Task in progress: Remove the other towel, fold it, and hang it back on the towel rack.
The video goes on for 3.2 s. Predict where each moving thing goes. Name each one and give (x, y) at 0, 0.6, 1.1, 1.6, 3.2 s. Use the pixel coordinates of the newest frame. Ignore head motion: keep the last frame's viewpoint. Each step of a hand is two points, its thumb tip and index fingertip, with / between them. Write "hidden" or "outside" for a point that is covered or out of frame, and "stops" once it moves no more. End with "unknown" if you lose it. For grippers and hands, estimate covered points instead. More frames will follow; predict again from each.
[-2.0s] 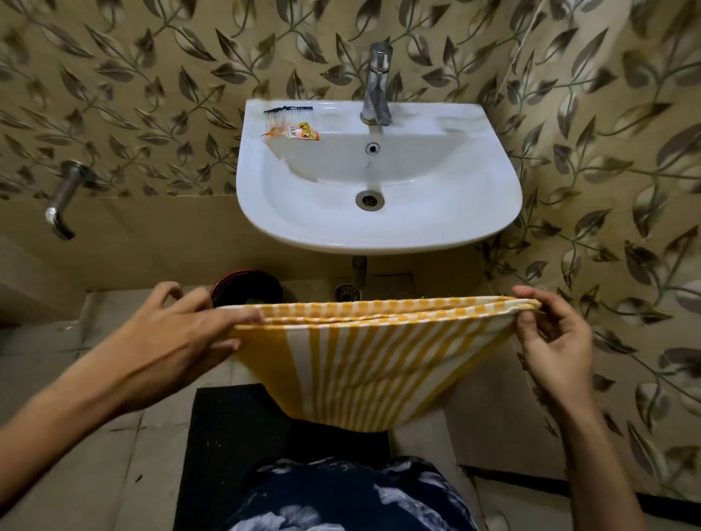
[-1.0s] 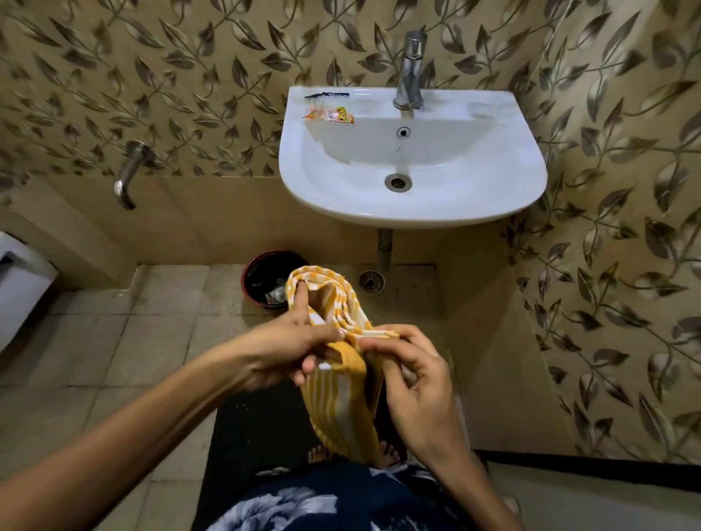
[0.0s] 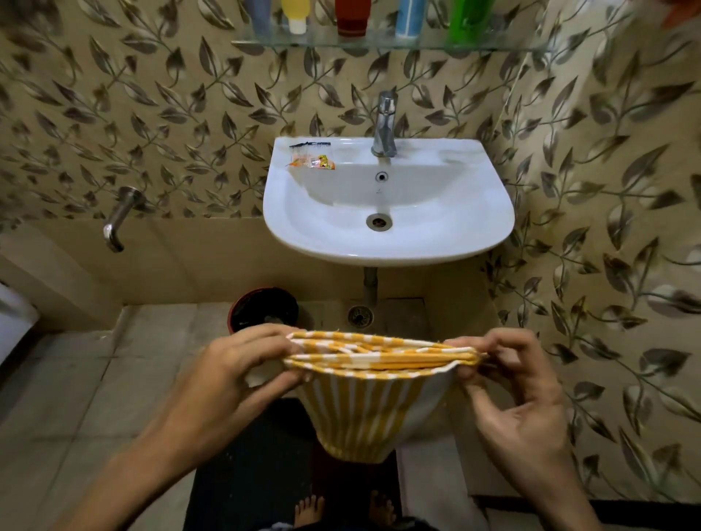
yellow and white striped towel: (372, 392) (501, 223) outside outside outside
left hand: (315, 377)/(318, 358) (439, 155)/(435, 52) unknown
right hand: (452, 354)/(471, 347) (558, 200)/(647, 116) unknown

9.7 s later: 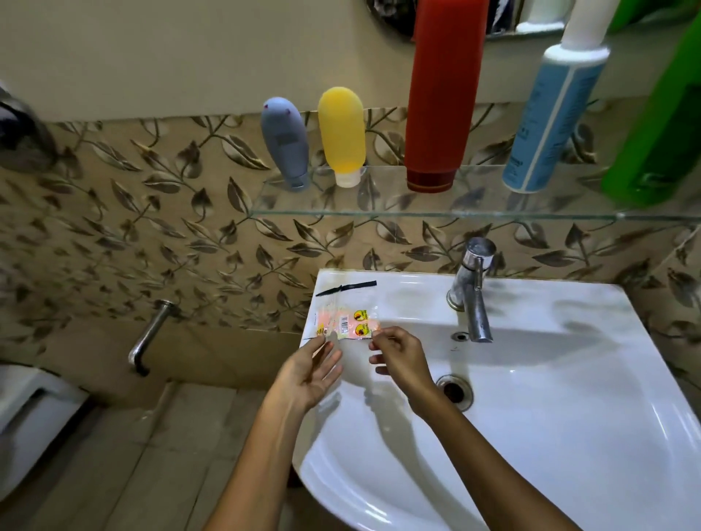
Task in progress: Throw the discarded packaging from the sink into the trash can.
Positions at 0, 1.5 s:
small printed plastic wrapper: (346, 313) (278, 442)
left hand: (330, 339)/(334, 342) (271, 463)/(268, 461)
right hand: (375, 335)/(373, 340) (295, 450)/(290, 457)

